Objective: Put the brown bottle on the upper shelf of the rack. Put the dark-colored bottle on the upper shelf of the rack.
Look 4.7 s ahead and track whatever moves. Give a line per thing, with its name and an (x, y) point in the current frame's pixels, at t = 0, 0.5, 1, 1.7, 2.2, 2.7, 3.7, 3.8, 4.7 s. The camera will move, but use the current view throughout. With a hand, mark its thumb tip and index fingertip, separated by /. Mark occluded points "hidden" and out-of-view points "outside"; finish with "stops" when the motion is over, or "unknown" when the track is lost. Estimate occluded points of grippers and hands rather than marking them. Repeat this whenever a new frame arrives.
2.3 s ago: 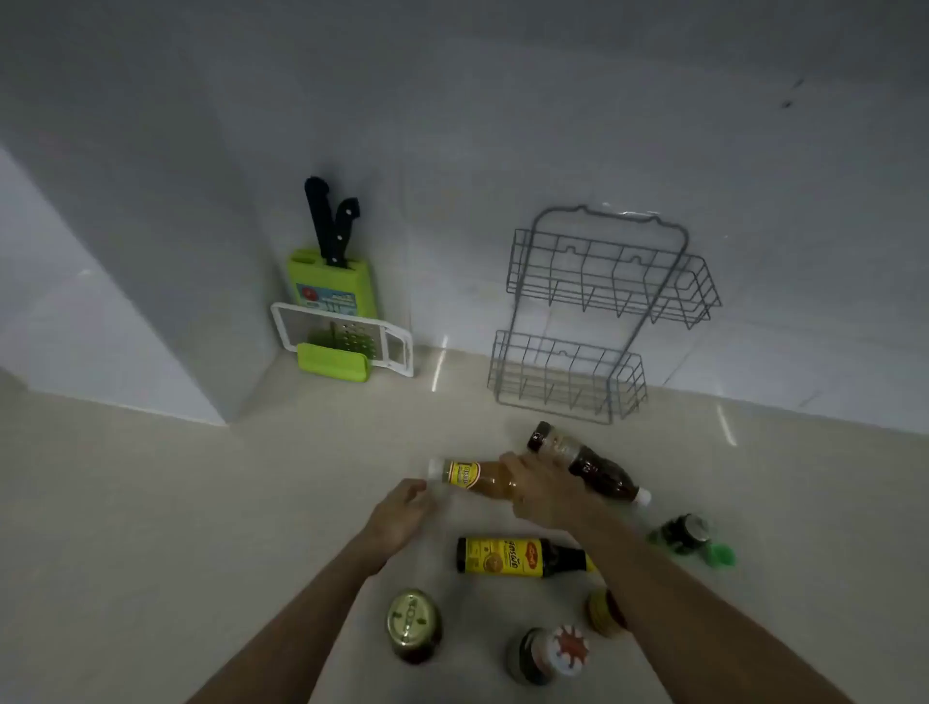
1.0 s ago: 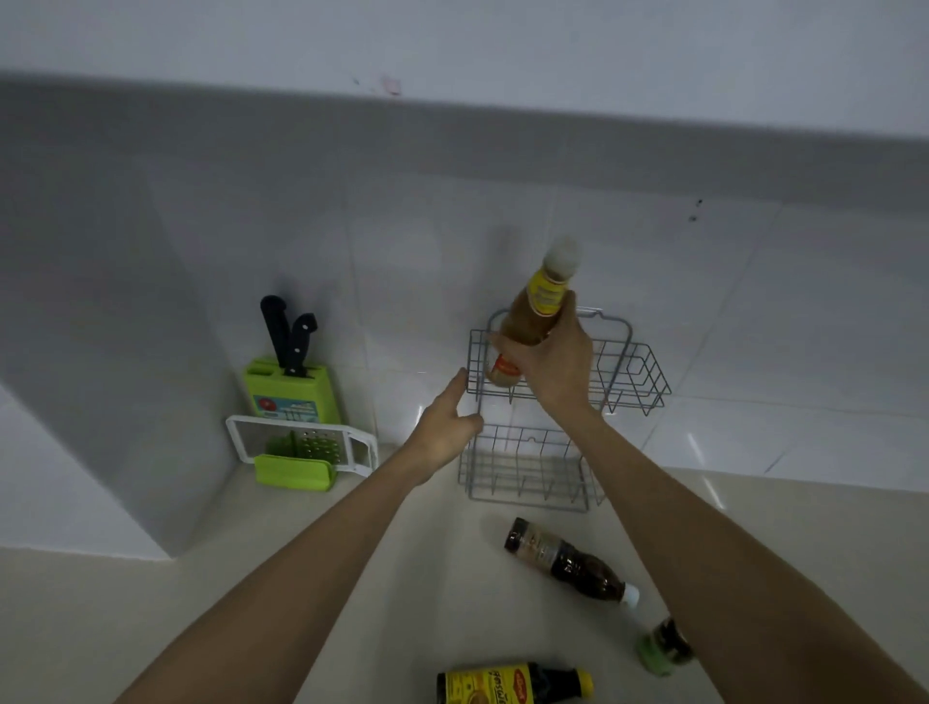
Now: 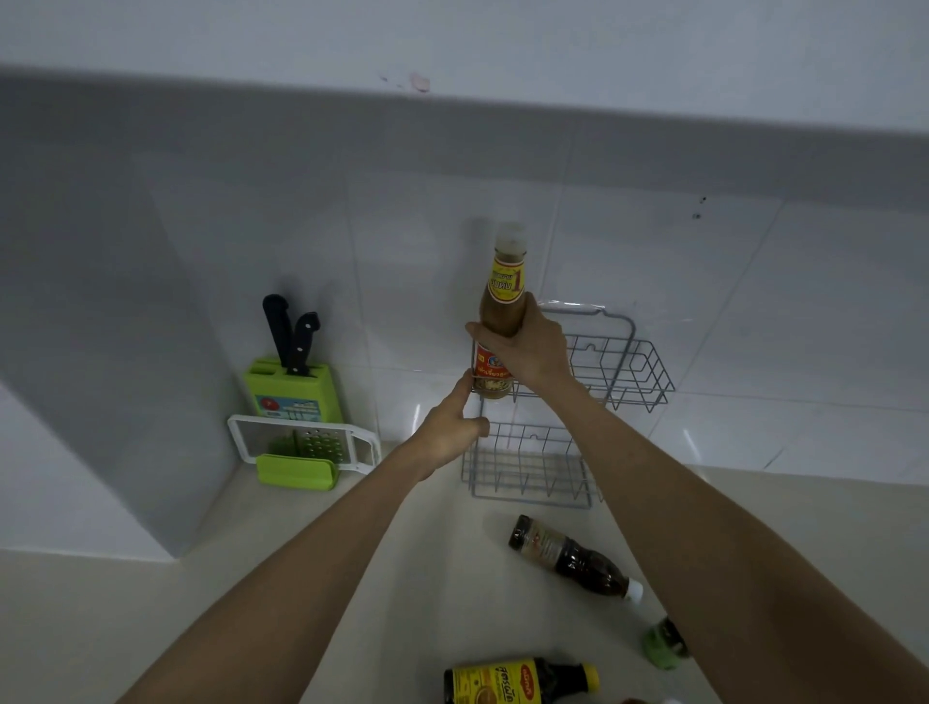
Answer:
dark bottle with white cap: (573, 559) (573, 559) (573, 559) (568, 558) (555, 527) (625, 356) (546, 339) stops
left hand: (488, 426)/(471, 368) (490, 427)/(470, 368) (469, 441)/(452, 394) (471, 512)/(471, 473) (473, 499)/(470, 461) (492, 404)/(459, 353) (511, 392)/(481, 331) (511, 393)/(481, 331) (451, 455)/(429, 405)
right hand: (468, 325)/(502, 309) (470, 329)/(506, 319) (558, 375)/(573, 373) (588, 580)/(592, 536) (557, 527)/(564, 504) (642, 285)/(665, 293) (527, 346)/(544, 328) (520, 345)/(552, 329) (538, 470)/(532, 450)

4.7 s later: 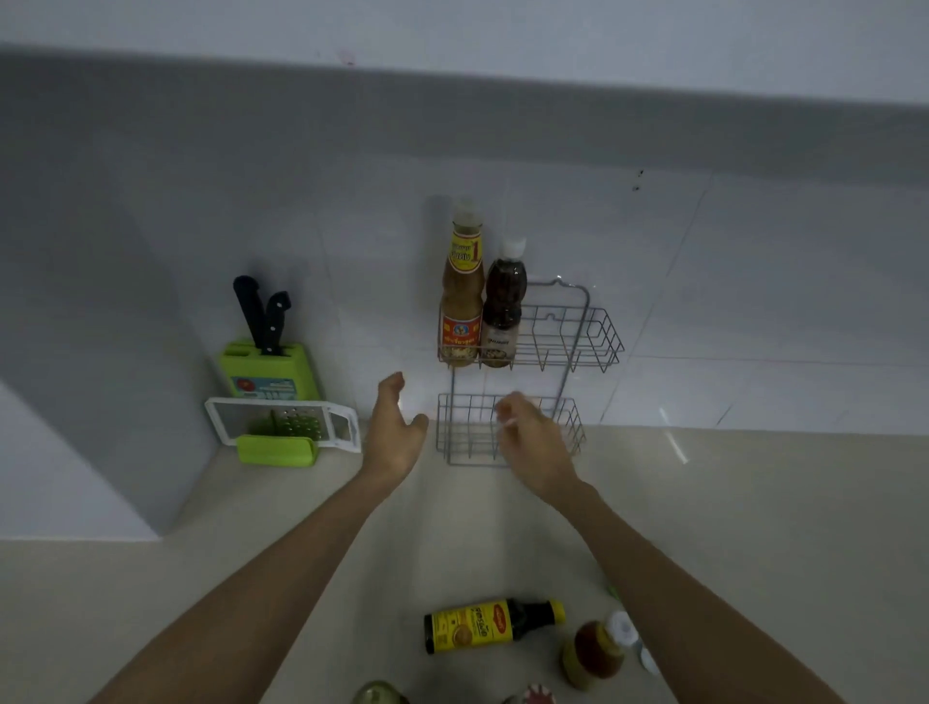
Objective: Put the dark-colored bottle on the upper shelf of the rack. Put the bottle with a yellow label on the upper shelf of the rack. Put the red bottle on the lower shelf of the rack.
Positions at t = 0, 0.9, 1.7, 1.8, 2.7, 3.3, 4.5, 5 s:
Maggi bottle with yellow label and cap: (491, 623) (462, 581) (569, 295) (556, 302) (541, 311) stops
red sauce bottle with gold cap: (380, 694) (380, 694) hidden hidden hidden hidden outside (377, 664)
left hand: (421, 419)/(399, 375) (408, 494)/(405, 459) (478, 350)/(434, 301) (477, 356)/(444, 304) (475, 363)/(447, 306) (475, 368)/(445, 306) outside (393, 698)/(405, 675)
right hand: (502, 428)/(496, 411) (485, 556)/(498, 534) (592, 264)/(602, 242) (571, 267)/(579, 245) (534, 314)/(537, 284) (526, 324)/(546, 290) outside/(368, 703) (374, 606)/(337, 560)

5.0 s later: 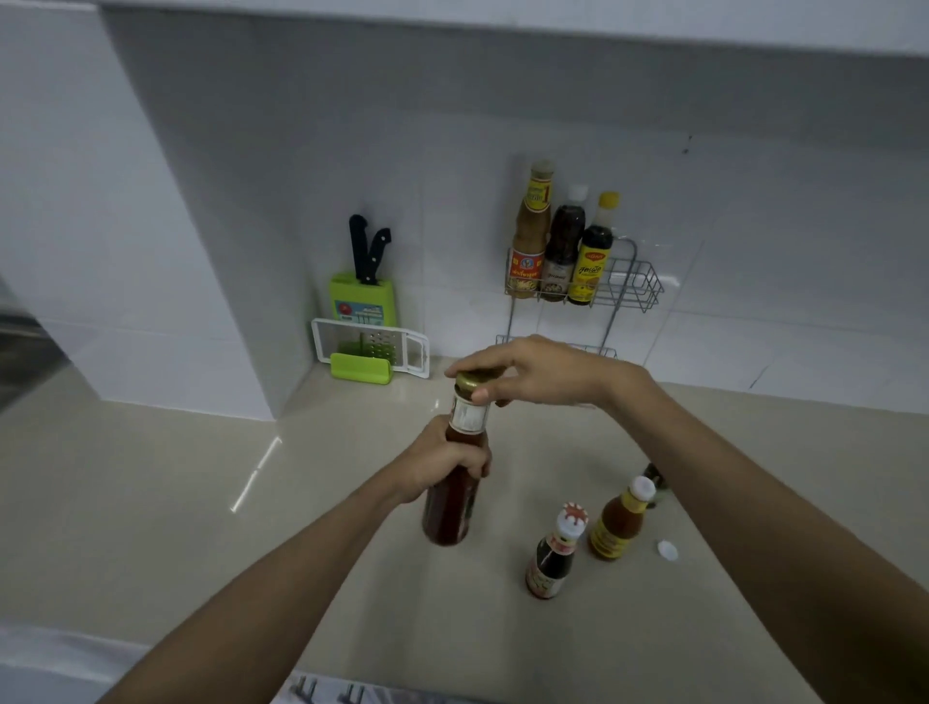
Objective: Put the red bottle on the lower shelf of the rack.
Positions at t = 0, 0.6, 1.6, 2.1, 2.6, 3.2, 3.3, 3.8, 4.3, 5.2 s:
red sauce bottle with gold cap: (459, 467) (477, 486) (472, 459) (490, 416) (515, 383) (533, 308) (530, 307) (522, 319) (514, 324) (514, 324)
left hand: (475, 473)/(482, 466) (486, 497)/(489, 489) (497, 461)/(490, 458) (508, 441)/(498, 410) (517, 446)/(513, 410) (495, 380)/(484, 348) (498, 378)/(487, 347) (510, 379)/(497, 352) (511, 379)/(507, 352) (500, 378)/(487, 351)
right hand: (472, 395)/(446, 371) (479, 410)/(496, 388) (495, 376)/(496, 372) (486, 342)/(503, 358) (499, 372)/(503, 358) (517, 334)/(539, 318) (516, 337)/(532, 319) (511, 340)/(523, 328) (504, 333)/(519, 322) (508, 333)/(526, 321)

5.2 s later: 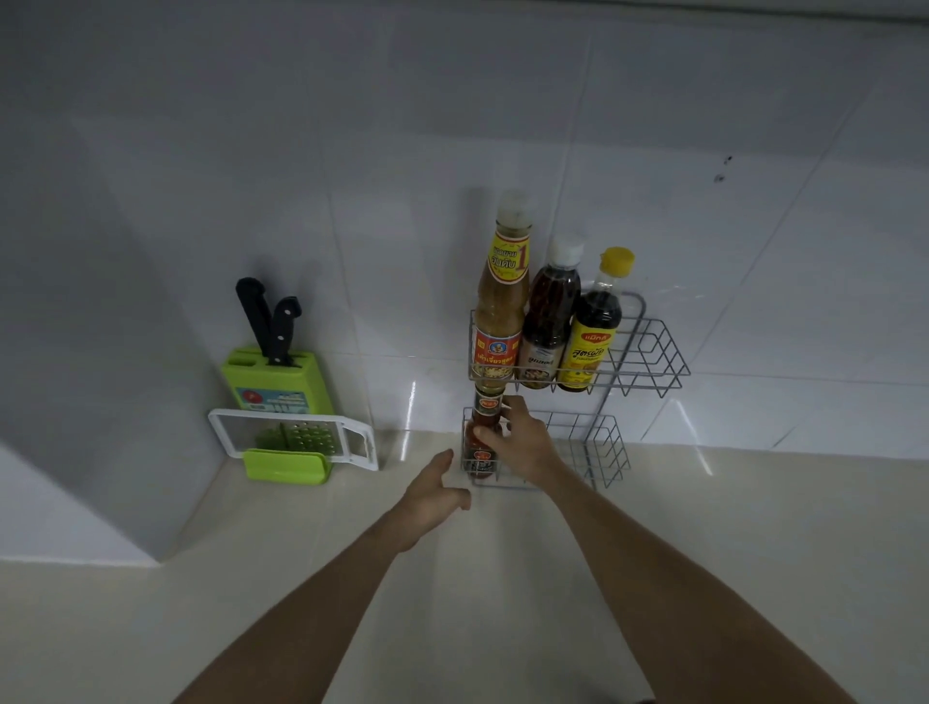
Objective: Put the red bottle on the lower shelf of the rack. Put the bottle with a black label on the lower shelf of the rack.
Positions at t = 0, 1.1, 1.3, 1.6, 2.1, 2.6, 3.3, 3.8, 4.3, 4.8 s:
dark sauce bottle with red-and-white cap: hidden outside outside outside outside outside outside outside outside (540, 637)
left hand: (470, 500)/(450, 449) outside outside outside outside outside outside outside outside outside/(522, 677)
right hand: (476, 429)/(499, 404) outside outside outside outside outside outside outside/(553, 686) (562, 596)/(642, 664) (516, 664)/(538, 587)

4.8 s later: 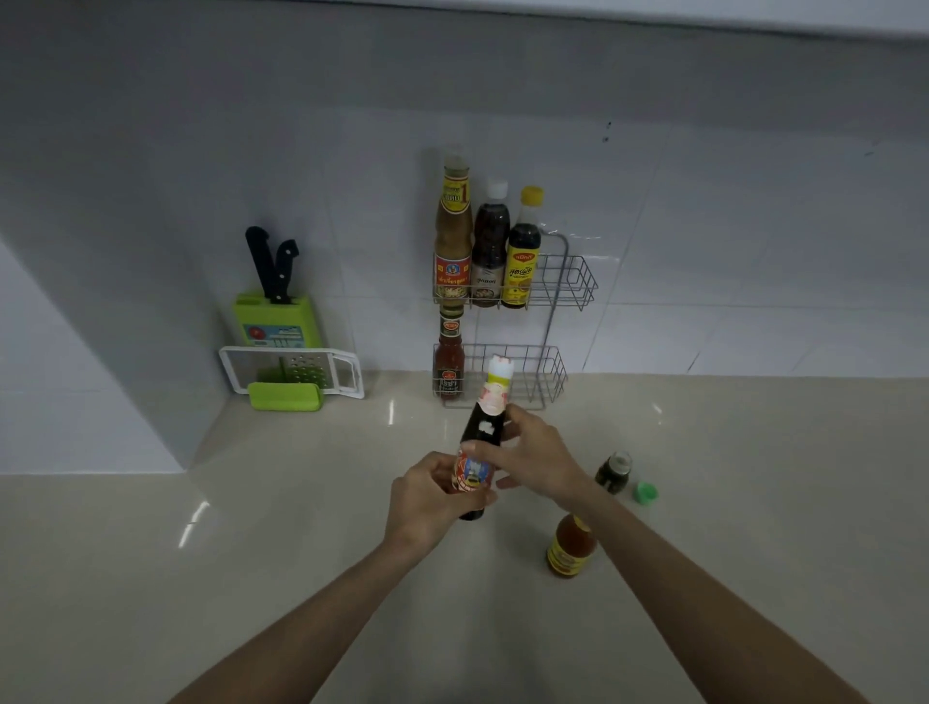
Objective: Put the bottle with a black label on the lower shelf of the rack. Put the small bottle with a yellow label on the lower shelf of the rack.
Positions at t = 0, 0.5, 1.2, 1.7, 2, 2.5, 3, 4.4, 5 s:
dark sauce bottle with red-and-white cap: (482, 438) (501, 345) (478, 357) stops
small orange sauce bottle with yellow label: (573, 541) (573, 541) (573, 541) (573, 541) (573, 541) (573, 541) (570, 534) (549, 517) (547, 493)
left hand: (496, 498)/(472, 474) (467, 382)/(443, 338) (465, 383)/(448, 343) (462, 387)/(448, 346) (461, 382)/(447, 337) (516, 499)/(533, 451) (595, 562)/(586, 527) (576, 524)/(593, 512) (587, 497)/(566, 479)
right hand: (465, 448)/(482, 415) (490, 358)/(504, 345) (474, 358)/(480, 343) (467, 365)/(480, 348) (476, 368)/(494, 343) (616, 439)/(597, 428) (628, 567)/(612, 554) (602, 417)/(614, 433) (574, 410)/(589, 415)

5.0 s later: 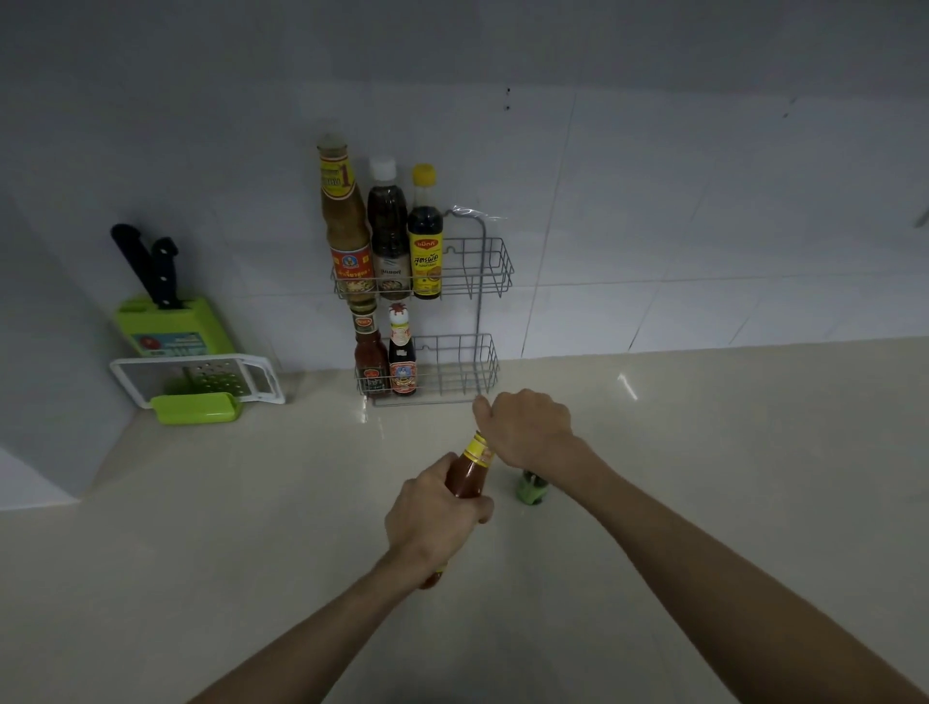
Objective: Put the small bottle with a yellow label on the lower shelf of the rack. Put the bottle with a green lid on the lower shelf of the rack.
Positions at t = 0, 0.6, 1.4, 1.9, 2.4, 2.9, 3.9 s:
small orange sauce bottle with yellow label: (457, 501) (460, 459) (436, 338) (429, 350) stops
small dark bottle with green label: (533, 486) (533, 486) (533, 486) (533, 486) (533, 486) (533, 486) (511, 453)
green bottle cap: (575, 483) (575, 483) (575, 483) (575, 483) (575, 483) (575, 483) (552, 440)
white bottle cap: hidden (463, 373) (444, 318) (429, 317) stops
left hand: (490, 507)/(470, 487) (473, 515)/(460, 474) (415, 390)/(388, 340) (425, 391)/(397, 343) (413, 398)/(396, 344) (455, 434)/(447, 392) (524, 471)/(522, 448)
right hand: (479, 410)/(500, 413) (439, 392)/(452, 396) (426, 342)/(439, 333) (415, 347)/(429, 332) (423, 353)/(435, 336) (522, 377)/(512, 358) (548, 456)/(545, 426)

